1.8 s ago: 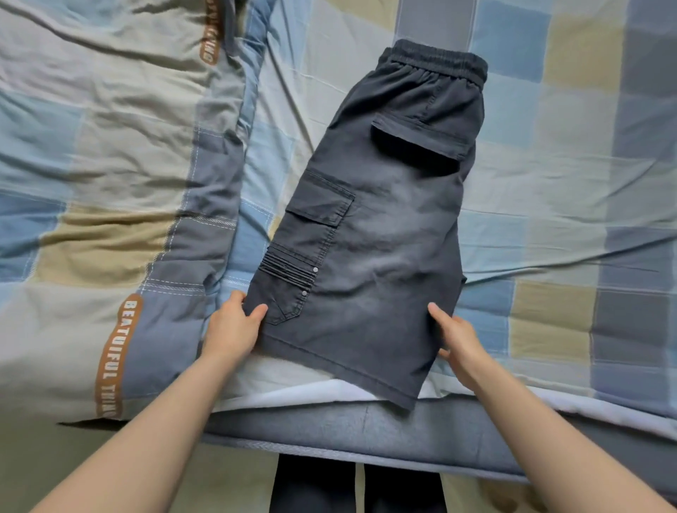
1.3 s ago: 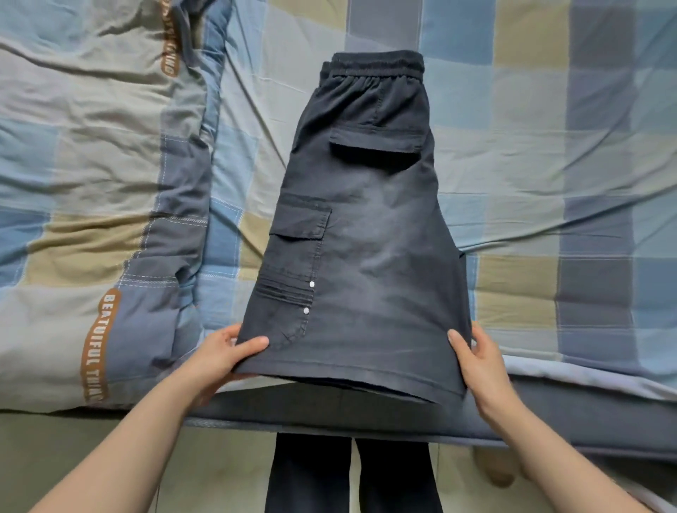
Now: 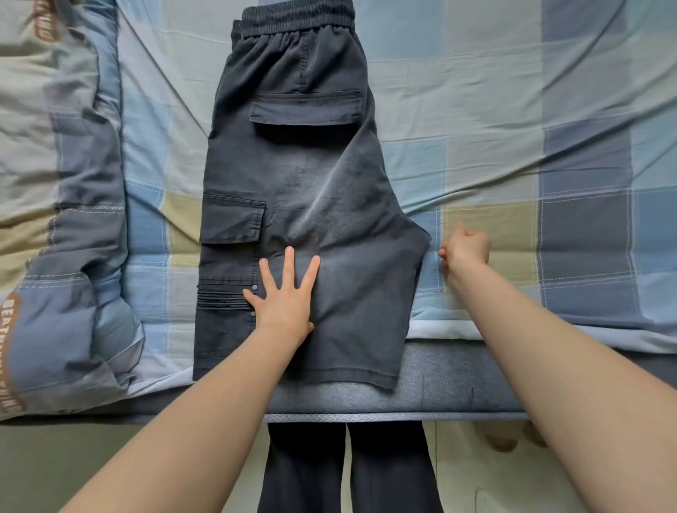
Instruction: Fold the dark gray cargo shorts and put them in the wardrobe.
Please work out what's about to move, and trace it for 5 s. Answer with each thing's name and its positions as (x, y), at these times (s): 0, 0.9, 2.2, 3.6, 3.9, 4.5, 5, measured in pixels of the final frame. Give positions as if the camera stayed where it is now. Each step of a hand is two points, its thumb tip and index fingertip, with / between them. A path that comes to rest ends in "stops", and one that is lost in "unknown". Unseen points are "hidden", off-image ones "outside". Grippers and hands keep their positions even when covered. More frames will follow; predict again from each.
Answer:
dark gray cargo shorts: (305, 206) (294, 208) (288, 206) (288, 206) (288, 206) (294, 274) (293, 211)
left hand: (311, 323)/(312, 254) (389, 302)/(373, 292) (198, 300)/(255, 293) (196, 296)/(217, 265) (235, 278)/(280, 276) (223, 340)/(269, 325) (230, 238)/(233, 226)
right hand: (456, 223)/(448, 233) (366, 232)/(370, 241) (365, 291)/(326, 288) (417, 260)/(394, 241) (381, 264)/(354, 256) (385, 316)/(355, 315) (377, 192)/(370, 198)

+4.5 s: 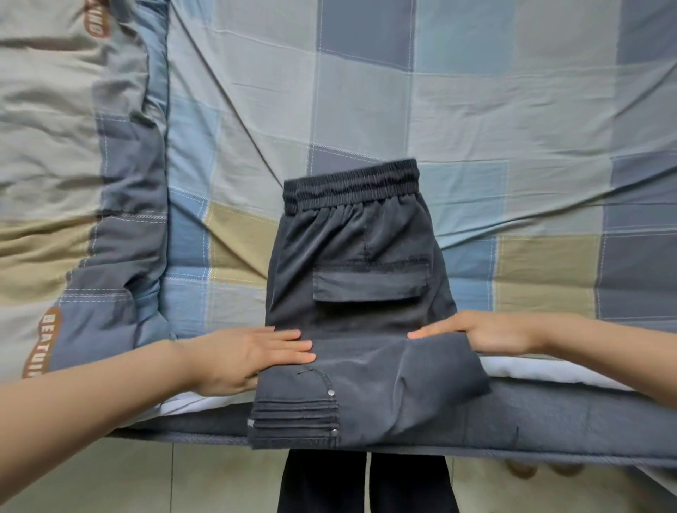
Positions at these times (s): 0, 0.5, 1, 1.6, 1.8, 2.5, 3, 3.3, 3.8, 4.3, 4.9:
dark gray cargo shorts: (362, 312) (359, 241) (362, 247) (440, 357) outside hidden hidden hidden hidden hidden hidden
left hand: (266, 365)/(316, 353) (281, 259)/(283, 245) (286, 248)/(278, 249) (300, 334)/(308, 349) (304, 431)/(329, 445) unknown
right hand: (442, 353)/(408, 349) (439, 219)/(430, 225) (442, 222)/(442, 224) (548, 274)/(513, 303) outside unknown

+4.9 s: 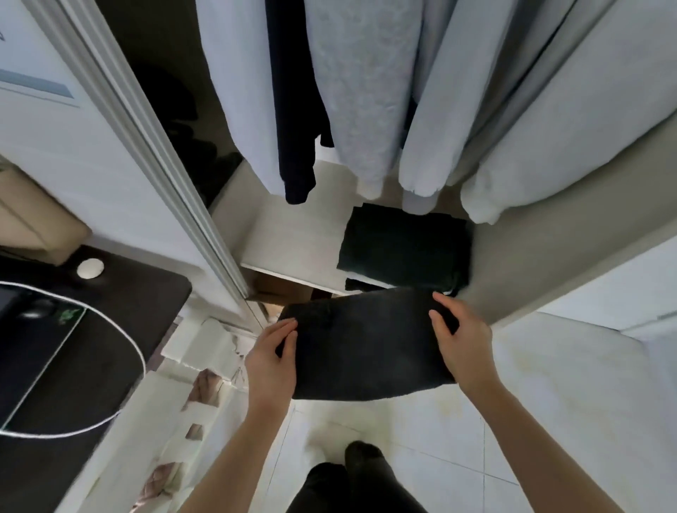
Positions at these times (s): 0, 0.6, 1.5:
dark gray cargo shorts: (368, 345) (403, 243) (407, 242)
left hand: (289, 333)/(296, 321) (360, 274)/(359, 234) (347, 277)/(355, 247)
right hand: (434, 312)/(433, 294) (443, 276)/(451, 241) (439, 295)/(437, 256)

